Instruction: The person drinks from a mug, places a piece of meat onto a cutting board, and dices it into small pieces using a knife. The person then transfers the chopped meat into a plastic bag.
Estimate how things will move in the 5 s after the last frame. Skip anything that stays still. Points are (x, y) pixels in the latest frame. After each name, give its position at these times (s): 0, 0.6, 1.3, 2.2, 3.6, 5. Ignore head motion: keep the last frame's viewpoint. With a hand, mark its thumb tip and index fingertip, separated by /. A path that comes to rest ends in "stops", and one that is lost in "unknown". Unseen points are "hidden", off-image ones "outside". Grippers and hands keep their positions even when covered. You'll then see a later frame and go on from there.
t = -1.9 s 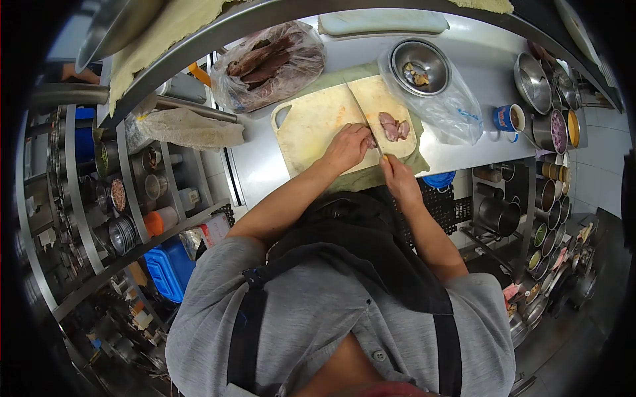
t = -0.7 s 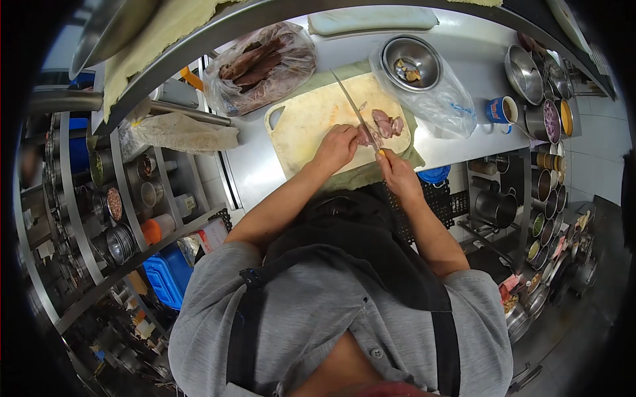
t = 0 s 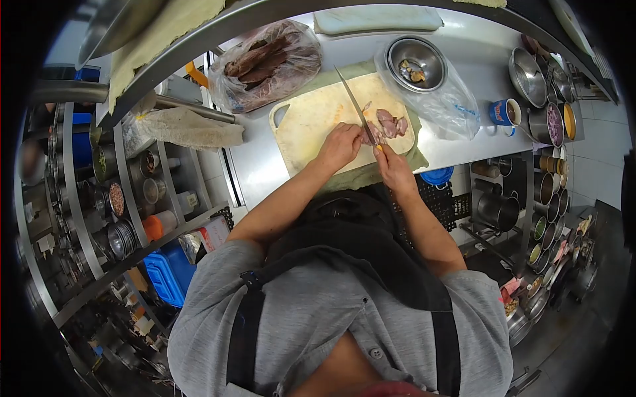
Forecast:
long knife with orange handle: (365, 122) (362, 122) (363, 124) (359, 123) (376, 145) (410, 139)
portion of pink meat bits: (370, 134) (371, 132) (372, 131) (373, 129) (402, 146) (402, 146)
left hand: (360, 139)/(360, 136) (360, 138)/(361, 133) (361, 138)/(361, 135) (358, 136)/(358, 133) (390, 125)/(390, 118) (353, 127)/(348, 114)
right hand: (377, 150)/(379, 149) (373, 148)/(375, 146) (373, 152)/(377, 150) (369, 150)/(372, 149) (388, 175)/(392, 166) (415, 167)/(417, 158)

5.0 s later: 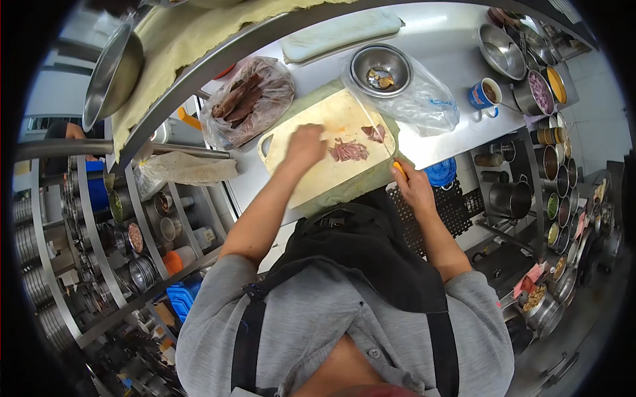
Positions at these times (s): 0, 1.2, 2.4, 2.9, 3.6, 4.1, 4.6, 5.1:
long knife with orange handle: (384, 144) (374, 144) (379, 151) (368, 149) (371, 148) (367, 142) (356, 126) (361, 137)
portion of pink meat bits: (349, 151) (349, 148) (353, 135) (346, 141) (347, 138) (348, 139) (351, 132) (346, 128)
left hand: (329, 144)/(323, 133) (331, 150)/(345, 134) (358, 143)/(354, 129) (345, 155)/(346, 128) (359, 150)/(346, 131) (352, 139)/(349, 128) stops
right hand: (393, 170)/(396, 161) (388, 173)/(392, 170) (387, 179)/(387, 180) (380, 176)/(381, 178) (382, 176)/(385, 177) (379, 167)/(381, 166) (368, 148)/(370, 147) (375, 158)/(378, 156)

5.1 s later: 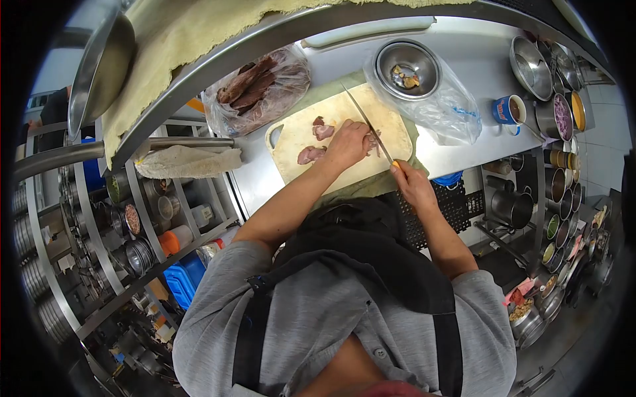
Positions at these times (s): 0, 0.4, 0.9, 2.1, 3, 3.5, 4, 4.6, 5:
long knife with orange handle: (380, 141) (374, 128) (383, 138) (372, 141) (365, 132) (372, 147) (372, 134) (360, 136) (367, 150)
left hand: (367, 139)/(367, 133) (373, 143)/(368, 136) (369, 150)/(367, 131) (362, 140)/(360, 136) (359, 140)/(359, 137) (356, 137)/(355, 137) (355, 144)/(356, 141) stops
right hand: (392, 166)/(394, 162) (388, 153)/(389, 151) (394, 166)/(394, 163) (384, 164)/(386, 162) (376, 156)/(378, 152) (384, 172)/(386, 169) (384, 160)/(385, 157) (372, 163)/(375, 160) (380, 175)/(382, 173)

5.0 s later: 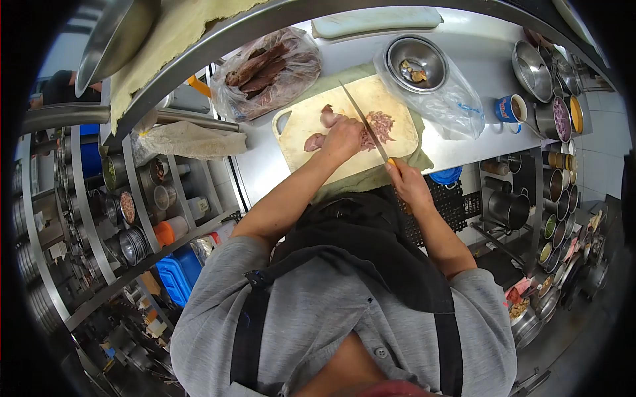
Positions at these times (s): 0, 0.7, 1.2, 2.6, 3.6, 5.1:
right hand: (388, 163)/(389, 162) (379, 163)/(381, 162) (378, 163)/(379, 161) (384, 164)/(386, 162) (385, 163)/(386, 161) (376, 157)/(378, 153)

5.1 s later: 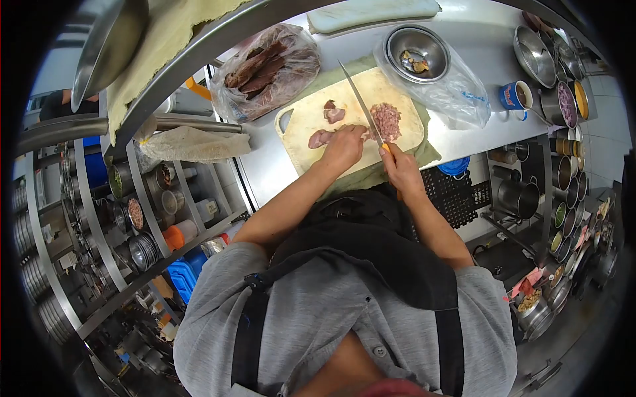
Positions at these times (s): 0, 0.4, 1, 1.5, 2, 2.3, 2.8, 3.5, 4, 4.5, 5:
long knife with orange handle: (372, 122) (369, 124) (405, 129) (415, 151) (432, 149) (437, 145) (428, 151) (423, 154) (401, 149) (467, 168) (415, 160)
steel bowl with food scraps: (416, 54) (416, 54) (416, 54) (420, 54) (412, 31) (368, 8) (352, 3) stops
portion of pink meat bits: (384, 122) (385, 122) (384, 123) (384, 123) (384, 123) (384, 123) (384, 123) (391, 127) (382, 113) (427, 70) (427, 70)
left hand: (363, 139)/(364, 134) (365, 136)/(365, 132) (365, 132)/(370, 112) (393, 58)/(378, 53) (382, 36)/(373, 31) (341, 10)/(340, 8) (342, 48)/(331, 43) (401, 130)/(394, 116) (388, 105)/(384, 96) (418, 47)/(418, 44) (378, 130)/(381, 122)
right hand: (382, 151)/(384, 146) (379, 148)/(381, 143) (408, 164)/(410, 159) (423, 190)/(429, 175) (444, 187)/(448, 172) (452, 187)/(455, 171) (443, 185)/(445, 169) (429, 188)/(431, 173) (409, 181)/(410, 160) (465, 207)/(468, 191) (431, 195)/(431, 178)

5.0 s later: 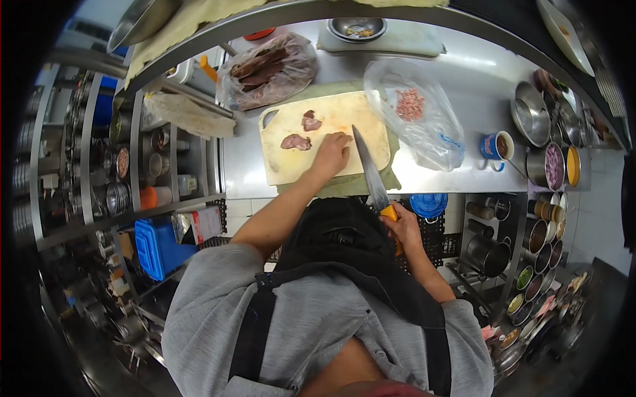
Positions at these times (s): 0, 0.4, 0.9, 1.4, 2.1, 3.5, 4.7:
long knife with orange handle: (374, 183) (412, 172) (394, 179) (380, 161) (361, 140) (356, 136) (352, 138)
meat piece with dark brown tip: (311, 121) (311, 121) (311, 120) (356, 146) (359, 145) (354, 149) (357, 150)
left hand: (345, 146)/(350, 141) (400, 115)/(405, 109) (308, 118)/(301, 111) (355, 154)/(359, 141) (354, 144)/(354, 143) (349, 155)/(351, 146) (347, 155)/(348, 149)
right hand: (381, 219)/(386, 204) (404, 213)/(410, 199) (402, 220)/(409, 205) (386, 194)/(391, 176) (373, 163)/(376, 160) (369, 161)/(370, 158) (363, 163)/(366, 160)

